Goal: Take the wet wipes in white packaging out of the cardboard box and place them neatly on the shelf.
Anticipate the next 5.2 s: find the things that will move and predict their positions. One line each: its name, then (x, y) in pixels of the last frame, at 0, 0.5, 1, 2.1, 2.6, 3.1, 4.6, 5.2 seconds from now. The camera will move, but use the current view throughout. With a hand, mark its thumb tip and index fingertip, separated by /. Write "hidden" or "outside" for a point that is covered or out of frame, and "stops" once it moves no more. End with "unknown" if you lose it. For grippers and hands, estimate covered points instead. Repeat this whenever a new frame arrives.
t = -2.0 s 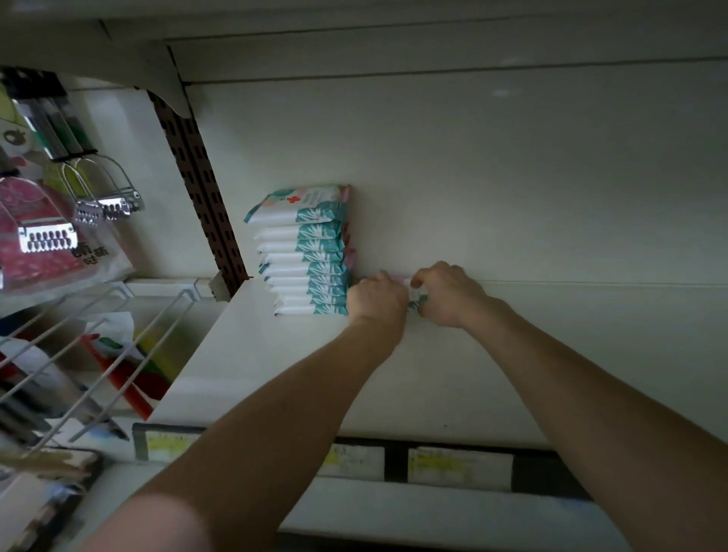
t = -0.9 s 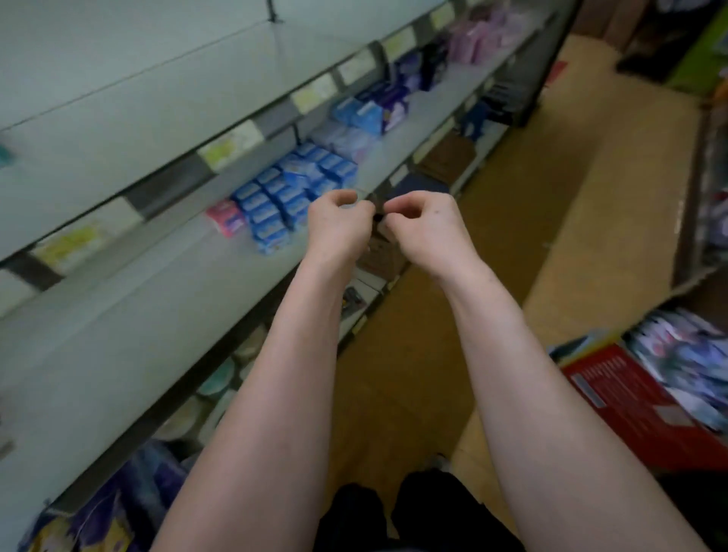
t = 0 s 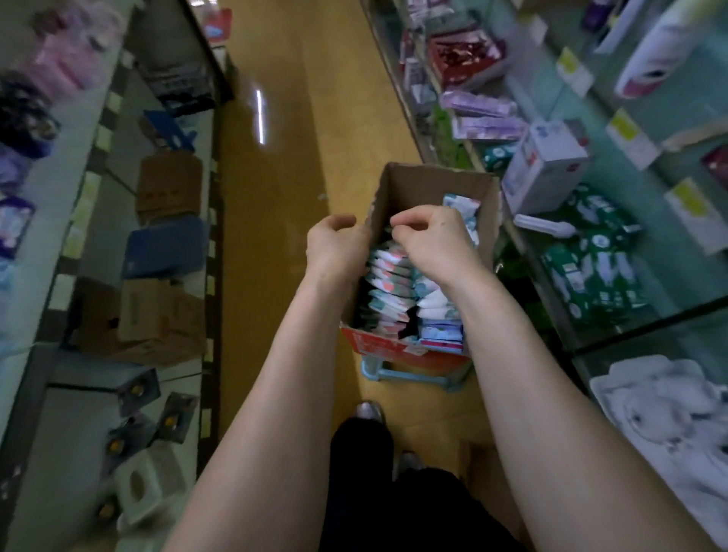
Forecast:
white and teal wet wipes pack: hidden (455, 237) (455, 237) (428, 220) (414, 228) (411, 218) outside hidden
white and teal wet wipes pack: (461, 207) (461, 207) (461, 207) (461, 207) (448, 213) (443, 201) outside hidden
left hand: (363, 221)/(354, 215) (393, 200)/(391, 201) (413, 218)/(411, 220) (445, 207)/(432, 236) (422, 211)/(424, 224) (423, 195)/(427, 215) outside unknown
right hand: (394, 224)/(384, 220) (444, 197)/(442, 207) (449, 231)/(453, 229) (426, 225)/(422, 229) (462, 212)/(460, 205) (446, 200)/(448, 203) outside unknown

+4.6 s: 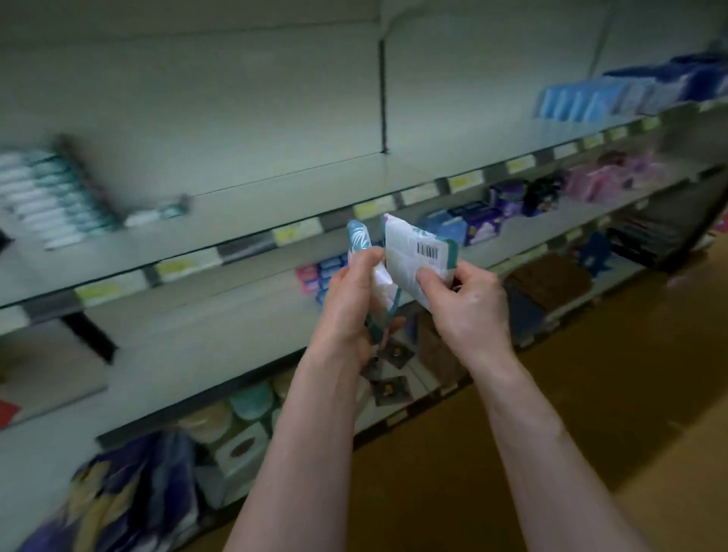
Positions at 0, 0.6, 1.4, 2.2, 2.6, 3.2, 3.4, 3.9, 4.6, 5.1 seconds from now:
white and teal wet wipes pack: (375, 277) (142, 252) (140, 186) (121, 193) (125, 196) (128, 216) (78, 213) (71, 200) (118, 189) (134, 185)
white and teal wet wipes pack: (419, 259) (168, 224) (142, 163) (157, 180) (146, 176) (147, 183) (148, 191) (152, 196) (160, 205) (160, 205)
left hand: (389, 253)/(391, 267) (149, 226)/(171, 245) (144, 165)/(172, 179) (130, 174)/(142, 182) (138, 186)/(137, 188) (136, 219)/(137, 222) (97, 219)/(103, 217) (89, 209)/(96, 207) (134, 193)/(141, 195) (144, 183)/(155, 190)
right hand: (422, 265)/(424, 278) (185, 235)/(195, 246) (152, 176)/(156, 179) (167, 183)/(162, 182) (163, 183)/(164, 191) (165, 187)/(166, 192) (167, 194)/(168, 196) (170, 196)/(183, 207) (135, 173)/(136, 179) (131, 179)/(146, 168)

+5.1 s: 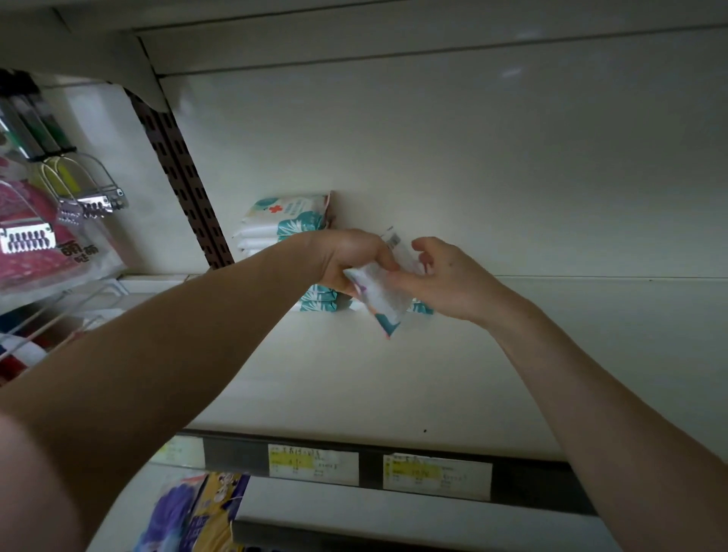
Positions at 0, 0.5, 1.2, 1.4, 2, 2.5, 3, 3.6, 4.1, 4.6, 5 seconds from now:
white and teal wet wipes pack: (386, 287) (414, 252) (412, 265) (410, 246) (400, 276) (404, 276) (384, 277) (392, 272) stops
white and teal wet wipes pack: (271, 202) (271, 202) (271, 202) (271, 202) (271, 202) (271, 202) (271, 202) (153, 368) (108, 365) (164, 304) (209, 201)
left hand: (393, 272)/(401, 279) (385, 260)/(384, 266) (420, 232)/(413, 242) (389, 235)/(393, 233) (370, 295)/(374, 265) (374, 279)/(383, 251) (364, 287)/(371, 262) (186, 366)/(175, 341) (179, 367)/(169, 350) (199, 297)/(201, 303) (223, 200)/(218, 208)
right hand: (384, 275)/(404, 250) (418, 252)/(415, 254) (425, 236)/(427, 237) (427, 254)/(422, 264) (413, 268)/(419, 278) (400, 266)/(407, 246) (385, 272)/(377, 263) (225, 347)/(209, 339) (193, 362)/(175, 340) (219, 281)/(232, 267) (281, 199)/(282, 205)

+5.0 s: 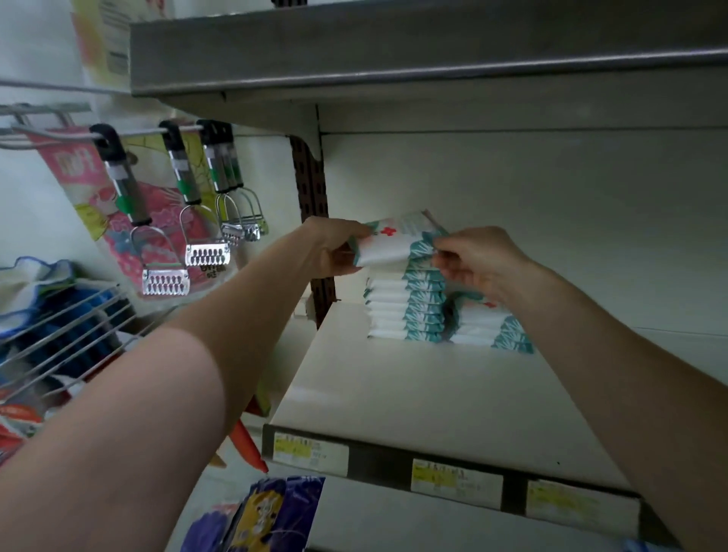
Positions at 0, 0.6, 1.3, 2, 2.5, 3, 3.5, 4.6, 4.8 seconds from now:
white and teal wet wipes pack: (398, 239) (410, 236) (408, 239) (421, 270) hidden hidden hidden hidden hidden
left hand: (372, 237)/(366, 243) (382, 230)/(379, 222) (392, 222)/(384, 209) (605, 375)/(624, 383) unknown
right hand: (429, 240)/(435, 245) (435, 245)/(462, 256) (440, 226)/(468, 254) (638, 409)/(627, 412) unknown

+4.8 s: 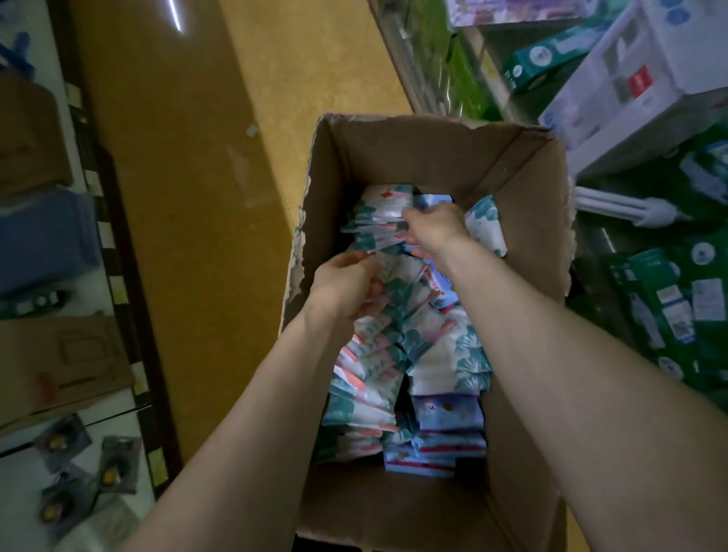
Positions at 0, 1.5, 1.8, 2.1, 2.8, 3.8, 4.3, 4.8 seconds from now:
white and teal wet wipes pack: (383, 203) (379, 238) (379, 241) (378, 244) (369, 248) hidden hidden hidden
white and teal wet wipes pack: hidden (366, 206) (369, 201) (372, 202) (404, 221) hidden hidden hidden
left hand: (380, 269)/(379, 262) (379, 246)/(375, 249) (379, 251)/(375, 253) (383, 249)/(377, 252) (365, 246)/(342, 242) unknown
right hand: (400, 208)/(404, 216) (369, 204)/(376, 207) (370, 209)/(378, 202) (372, 211)/(380, 206) (392, 230)/(407, 218) unknown

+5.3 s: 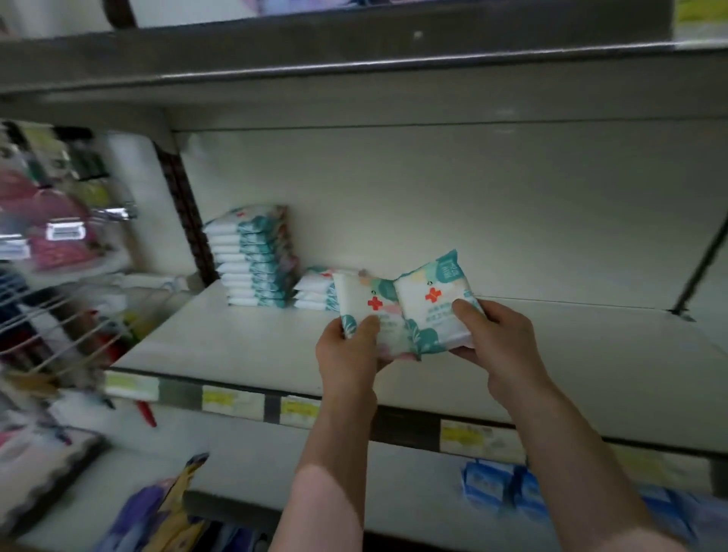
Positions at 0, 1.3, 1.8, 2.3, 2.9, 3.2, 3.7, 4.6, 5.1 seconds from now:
white and teal wet wipes pack: (372, 312) (277, 267) (300, 259) (324, 249) (327, 258) (326, 260) (325, 258) (316, 262) (318, 277)
white and teal wet wipes pack: (438, 303) (339, 271) (328, 278) stops
left hand: (374, 323)/(373, 316) (289, 280)/(287, 279) (319, 276)/(316, 271) (308, 254)/(306, 261) (307, 277)/(316, 241) (309, 278)/(325, 244) (321, 277)/(327, 243) (318, 280)/(326, 253) (489, 383)/(493, 351)
right hand: (456, 303)/(452, 302) (358, 266)/(356, 272) (349, 249)/(351, 271) (362, 262)/(362, 256) (352, 262)/(360, 272) (340, 262)/(345, 270) (337, 258)/(331, 277) (340, 264)/(340, 252) (541, 395)/(532, 377)

